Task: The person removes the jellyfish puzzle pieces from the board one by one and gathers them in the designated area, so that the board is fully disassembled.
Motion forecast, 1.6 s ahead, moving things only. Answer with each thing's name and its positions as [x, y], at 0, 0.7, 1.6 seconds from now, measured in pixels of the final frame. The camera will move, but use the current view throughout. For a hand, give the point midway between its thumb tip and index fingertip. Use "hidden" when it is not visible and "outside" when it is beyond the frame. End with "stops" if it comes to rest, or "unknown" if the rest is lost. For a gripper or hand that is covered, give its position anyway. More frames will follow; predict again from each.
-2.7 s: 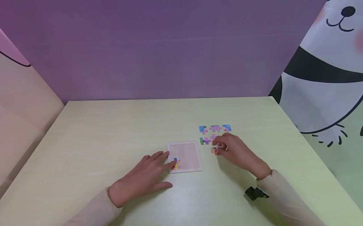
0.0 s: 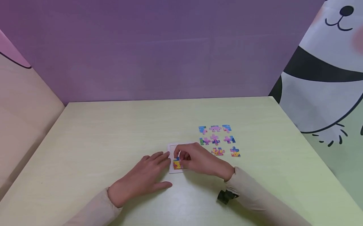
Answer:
yellow corner puzzle piece with blue tab: [178, 164] [191, 154] [203, 151]
right hand: [185, 160] [198, 151] [209, 147]

